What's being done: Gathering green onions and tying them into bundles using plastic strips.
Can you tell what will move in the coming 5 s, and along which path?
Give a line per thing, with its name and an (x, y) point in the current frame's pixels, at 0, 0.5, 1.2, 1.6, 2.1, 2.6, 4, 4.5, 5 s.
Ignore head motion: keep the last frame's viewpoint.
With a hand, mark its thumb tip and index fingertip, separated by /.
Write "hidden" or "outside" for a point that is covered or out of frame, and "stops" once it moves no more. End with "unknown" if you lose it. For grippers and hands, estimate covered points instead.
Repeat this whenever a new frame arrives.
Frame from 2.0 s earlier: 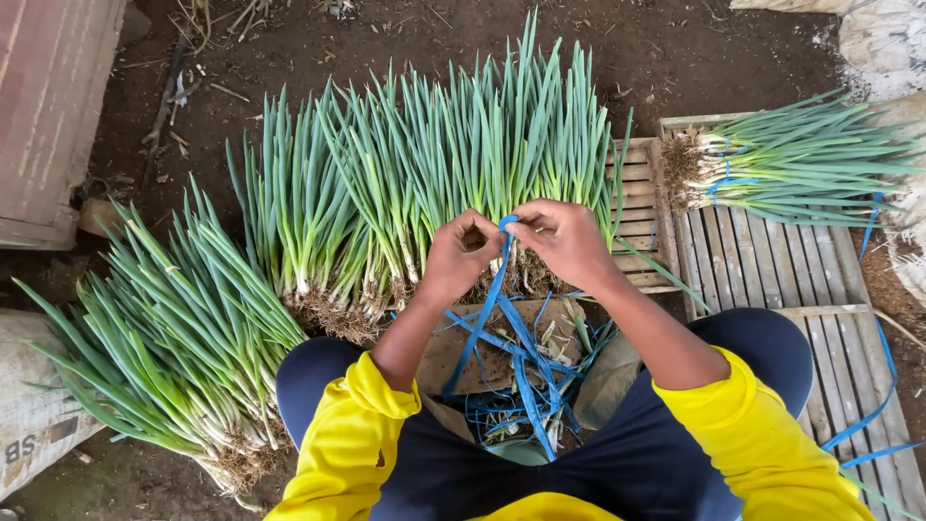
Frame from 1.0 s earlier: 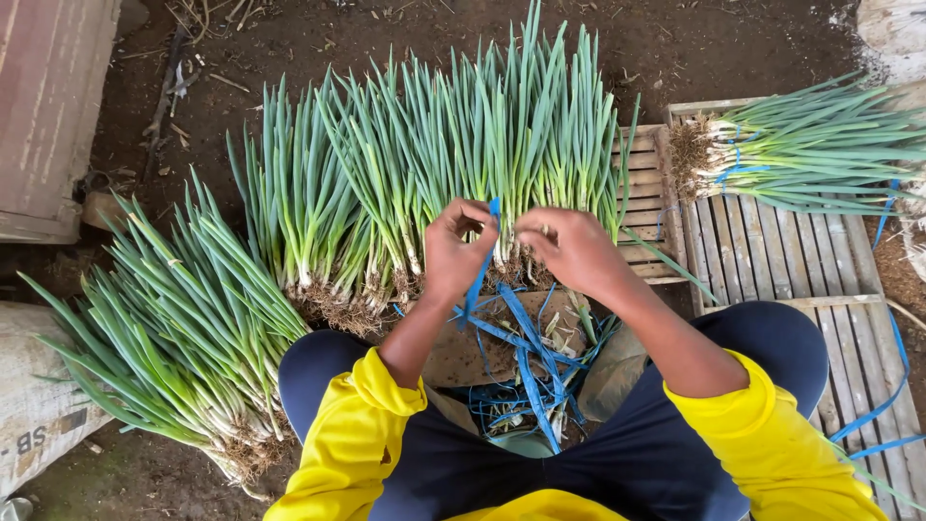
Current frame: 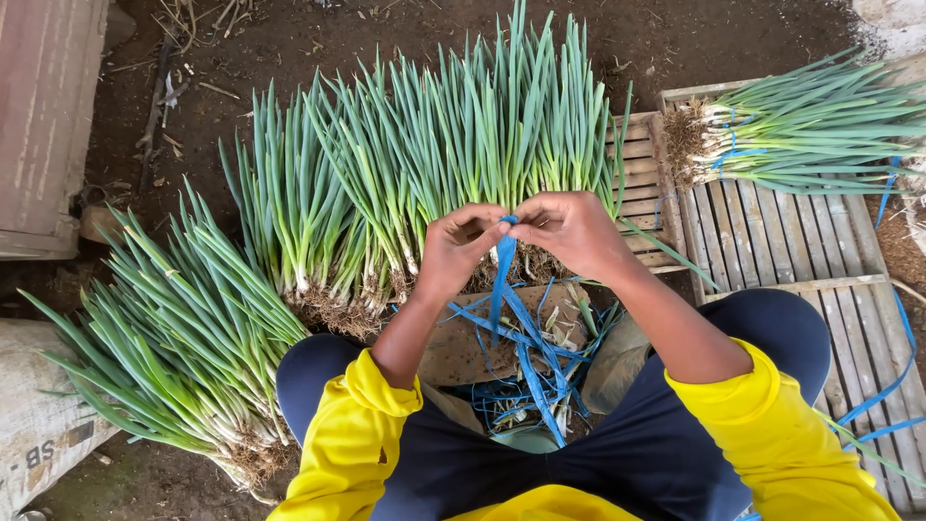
blue plastic strip: (503, 260) (511, 250) (509, 251) (503, 268) (506, 239) (500, 219) (508, 251) (505, 255) (504, 263)
left hand: (506, 228)/(508, 216) (509, 233)/(506, 219) (487, 209)/(482, 198) (410, 182)/(403, 173) (414, 190)/(400, 168) (507, 231)/(506, 227) (511, 239)/(507, 241) (496, 233)/(496, 238) (502, 229)/(498, 237)
right hand: (517, 230)/(512, 223) (521, 231)/(513, 219) (508, 247)/(507, 243) (513, 270)/(505, 268) (520, 248)/(514, 238) (527, 240)/(513, 230) (516, 229)/(509, 226) (517, 229)/(515, 228) (509, 246)/(508, 235)

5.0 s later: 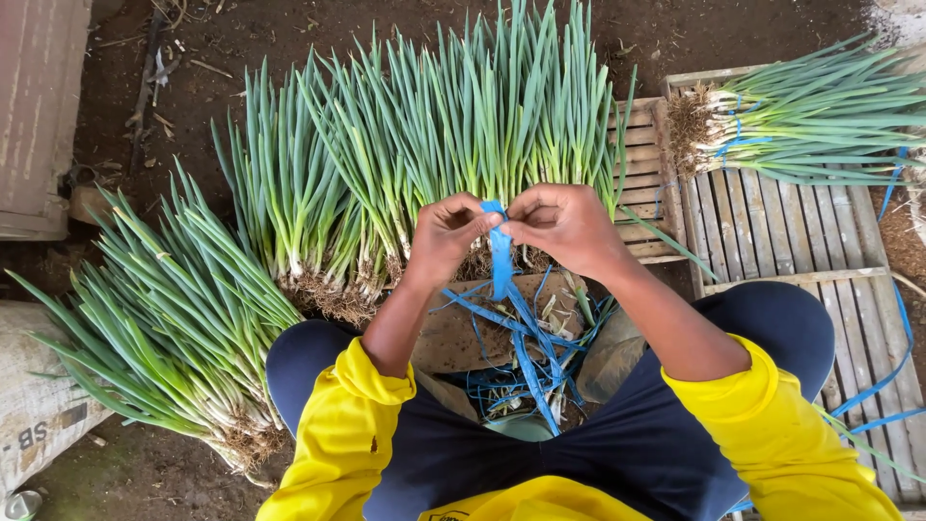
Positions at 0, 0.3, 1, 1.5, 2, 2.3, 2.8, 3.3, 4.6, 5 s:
blue plastic strip: (501, 249) (500, 242) (507, 242) (504, 244) (506, 247) (504, 246) (499, 250) (501, 252) (497, 254) (487, 235)
left hand: (499, 215)/(495, 223) (487, 206)/(482, 216) (502, 219)/(504, 232) (500, 218)/(502, 214) (495, 218)/(503, 213) (502, 221)/(506, 209) (499, 221)/(504, 216) (501, 224)/(505, 221) (497, 222)/(499, 220) (463, 192)/(476, 196)
right hand: (506, 231)/(505, 221) (506, 237)/(510, 222) (518, 207)/(511, 202) (518, 217)/(511, 210) (518, 218)/(513, 209) (513, 221)/(508, 213) (513, 223)/(509, 215) (512, 227)/(507, 218) (508, 225)/(505, 219) (507, 213)/(505, 214)

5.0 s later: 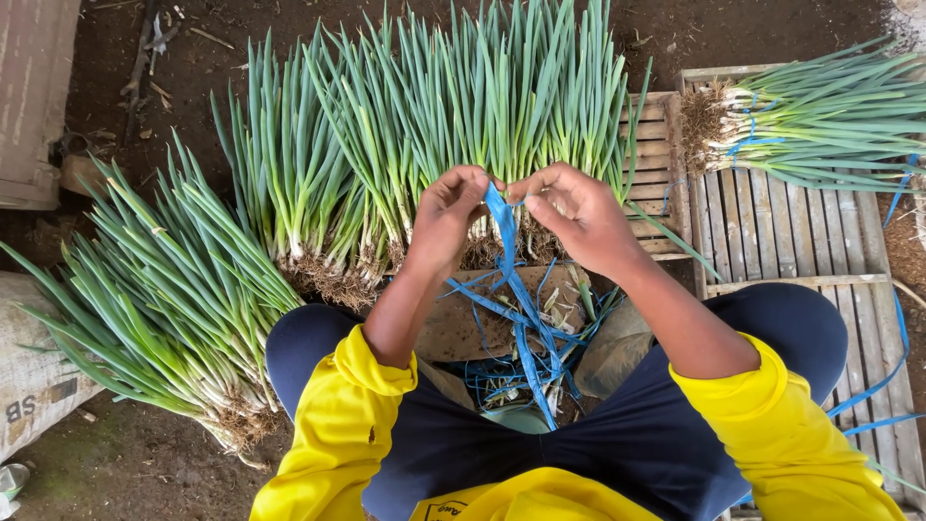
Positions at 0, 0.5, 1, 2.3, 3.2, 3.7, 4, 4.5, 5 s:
blue plastic strip: (503, 224) (478, 241) (485, 310) (633, 184) (652, 153) (542, 234) (540, 224) (537, 243) (536, 243)
narrow blue plastic strip piece: hidden (396, 212) (426, 287) (486, 283) hidden hidden hidden hidden hidden
left hand: (480, 178)/(494, 183) (390, 165)/(401, 169) (412, 207)/(432, 220) (488, 286)/(486, 285) (512, 312)/(509, 282) (541, 275)/(546, 258) (538, 270)/(545, 262) (539, 272)/(544, 261) (546, 278)/(544, 271)
right hand: (527, 202)/(525, 203) (527, 250)/(517, 245) (505, 317)/(486, 260) (685, 79)/(681, 78) (649, 141)/(635, 144) (544, 246)/(542, 246) (540, 228)/(536, 236) (540, 229)/(530, 237) (537, 235)/(538, 229)

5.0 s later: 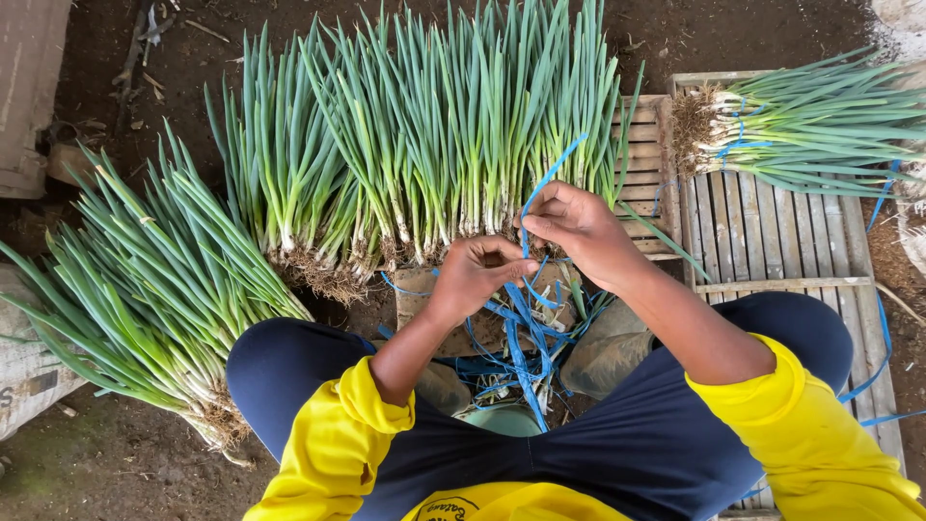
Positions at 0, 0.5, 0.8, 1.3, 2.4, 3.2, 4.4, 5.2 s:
blue plastic strip: (524, 232) (505, 227) (505, 232) (500, 243) (489, 252) (489, 232) (510, 239) (510, 241)
left hand: (533, 266)/(532, 260) (503, 231)/(509, 218) (508, 230)/(510, 229) (503, 229)/(498, 227) (488, 220)/(486, 220) (456, 220)/(451, 224) (512, 247)/(505, 228) (513, 248)/(504, 224)
right hand: (525, 223)/(526, 217) (519, 249)/(521, 236) (514, 257)/(511, 243) (512, 265)/(506, 250) (491, 294)/(493, 272) (532, 243)/(524, 238) (525, 242)/(518, 233) (531, 242)/(524, 241)

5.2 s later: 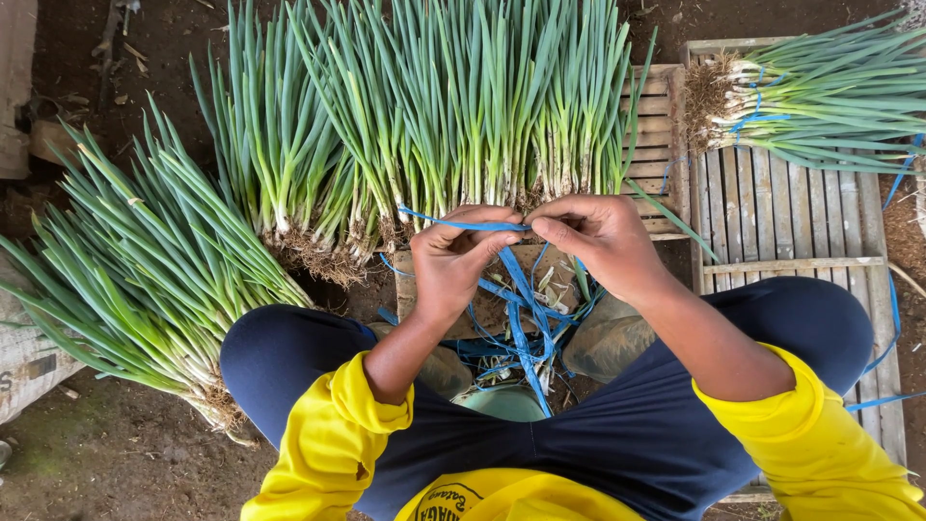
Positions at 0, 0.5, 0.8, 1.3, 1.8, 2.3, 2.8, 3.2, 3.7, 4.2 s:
blue plastic strip: (514, 227) (513, 225) (511, 225) (514, 239) (518, 252) stops
left hand: (517, 235)/(508, 209) (517, 232)/(507, 208) (504, 218)/(506, 204) (511, 232)/(504, 206) (512, 242)/(512, 222) (513, 247)/(516, 225) stops
right hand: (537, 228)/(529, 228) (533, 231)/(524, 228) (529, 238)/(518, 235) (515, 259)/(506, 258) (518, 278)/(508, 274) (518, 279)/(510, 278) stops

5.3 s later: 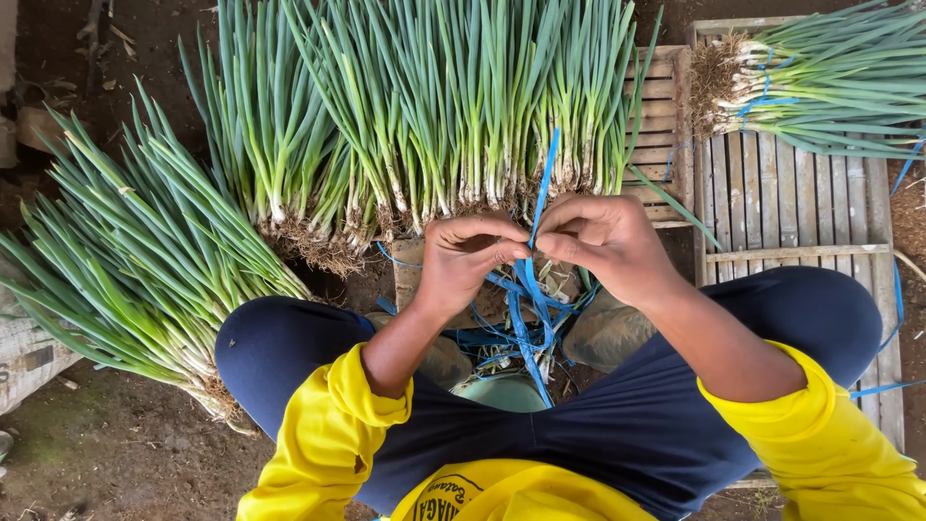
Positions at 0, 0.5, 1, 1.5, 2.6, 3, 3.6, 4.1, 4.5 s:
left hand: (531, 252)/(528, 239) (537, 250)/(533, 238) (537, 251)/(532, 239) (537, 251)/(532, 239) (540, 255)/(538, 244) (541, 257)/(536, 245) (541, 257)/(536, 247) (537, 244)/(538, 232) (525, 230)/(529, 217)

